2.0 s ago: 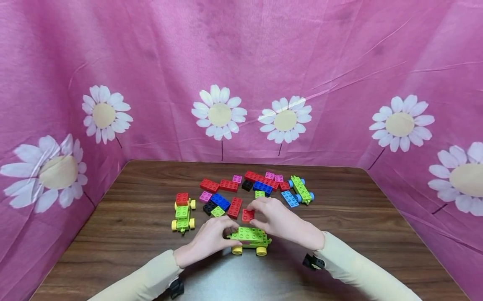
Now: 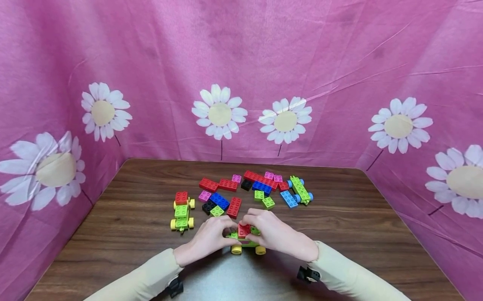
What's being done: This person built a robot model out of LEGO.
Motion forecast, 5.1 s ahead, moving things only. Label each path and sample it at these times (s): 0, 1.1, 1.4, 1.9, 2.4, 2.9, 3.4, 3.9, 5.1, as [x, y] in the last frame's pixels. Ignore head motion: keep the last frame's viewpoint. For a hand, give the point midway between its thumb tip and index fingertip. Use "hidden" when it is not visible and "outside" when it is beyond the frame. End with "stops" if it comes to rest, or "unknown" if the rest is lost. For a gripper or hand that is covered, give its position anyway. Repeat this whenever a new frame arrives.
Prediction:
small red square brick: [244, 230] [245, 229] [244, 231] [243, 229] [240, 226] [232, 220] [220, 216] [212, 214] [199, 210]
green toy car base with yellow wheels: [249, 241] [249, 241] [248, 242] [250, 243] [246, 242] [238, 237] [223, 233] [214, 231] [199, 226]
small black square brick: [208, 207] [208, 207] [208, 207] [208, 207] [208, 207] [208, 207] [206, 202] [201, 199] [198, 192]
small pink square brick: [205, 196] [205, 196] [205, 196] [205, 196] [205, 196] [205, 196] [203, 193] [201, 190] [197, 185]
left hand: [244, 240] [245, 240] [245, 240] [243, 236] [245, 233] [237, 224] [224, 220] [215, 218] [200, 212]
right hand: [247, 236] [247, 236] [248, 236] [250, 233] [247, 231] [252, 227] [274, 211] [294, 205] [297, 212]

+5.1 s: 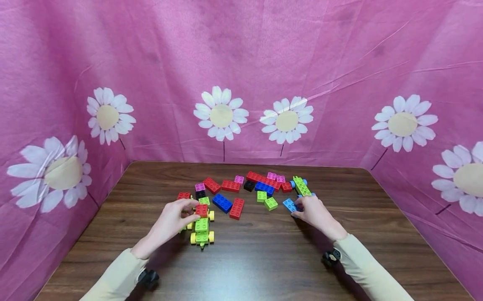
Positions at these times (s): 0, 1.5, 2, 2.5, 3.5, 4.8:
small red square brick: [202, 211] [178, 203] stops
green toy car base with yellow wheels: [202, 227] [180, 220] stops
light blue flat brick: [291, 206] [274, 228] [269, 232] [265, 235] [260, 238] [259, 242]
left hand: [202, 213] [179, 206] [179, 203] [191, 203] [230, 215] [243, 214]
right hand: [300, 212] [283, 234] [278, 237] [274, 239] [268, 242] [266, 246]

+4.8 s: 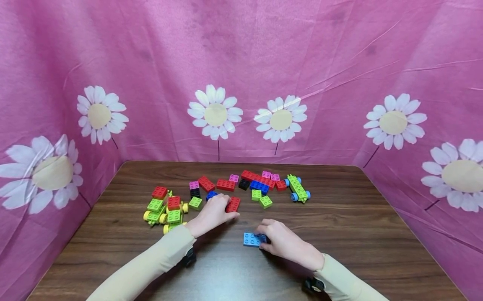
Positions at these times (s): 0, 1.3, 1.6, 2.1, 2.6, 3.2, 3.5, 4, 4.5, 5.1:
red rectangular brick: [233, 206] [230, 212] [227, 215] [229, 227] [233, 233] [236, 236] [237, 237] [239, 237] stops
left hand: [238, 213] [234, 217] [232, 219] [234, 230] [239, 236] [242, 238] [242, 240] [245, 241] [248, 240] [250, 241]

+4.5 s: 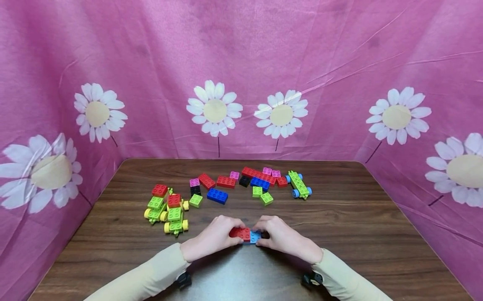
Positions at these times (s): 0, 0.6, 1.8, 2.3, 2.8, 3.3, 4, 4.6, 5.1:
red rectangular brick: [226, 182] [226, 182] [226, 182] [226, 182] [227, 183] [234, 193] [247, 207] [246, 203] [252, 207]
right hand: [258, 241] [258, 241] [257, 226] [243, 188] [237, 187] [245, 199] [257, 211] [248, 208] [253, 210]

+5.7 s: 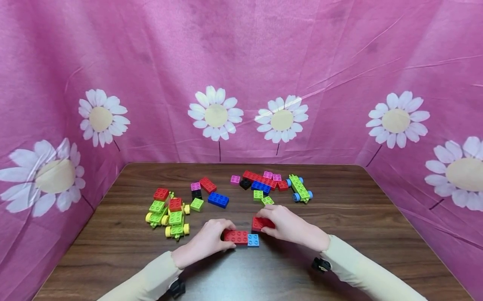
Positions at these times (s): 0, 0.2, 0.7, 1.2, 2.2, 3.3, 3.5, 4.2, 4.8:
red rectangular brick: [263, 225] [263, 231] [260, 235] stops
left hand: [240, 240] [236, 241] [231, 242] [231, 241] [232, 241] [232, 241] [232, 241] [230, 240] [200, 207]
right hand: [263, 228] [263, 234] [258, 239] stops

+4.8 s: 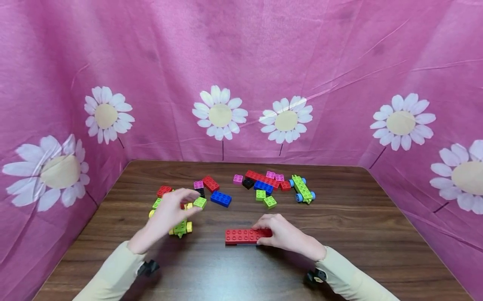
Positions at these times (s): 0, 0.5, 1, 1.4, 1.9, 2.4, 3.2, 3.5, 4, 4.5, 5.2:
small red square brick: [178, 202] [178, 202] [179, 202] [185, 204] [204, 210] [228, 219] [238, 222] stops
green toy car base with yellow wheels: [180, 225] [180, 225] [179, 218] [187, 221] [206, 227] [228, 236] [236, 239] stops
red rectangular brick: [237, 237] [237, 236] [237, 236] [240, 238] [251, 238] [263, 236] stops
red rectangular brick: [260, 236] [260, 236] [260, 236] [262, 237] [274, 239] [285, 237] stops
small lime green square brick: [199, 202] [199, 202] [199, 202] [204, 202] [211, 202] stops
left hand: [203, 205] [181, 199] [181, 203] [188, 206] [209, 213] [233, 223] [243, 226] [244, 226] [202, 192] [167, 185] [172, 196]
right hand: [258, 240] [259, 240] [259, 239] [262, 240] [274, 242] [287, 240] stops

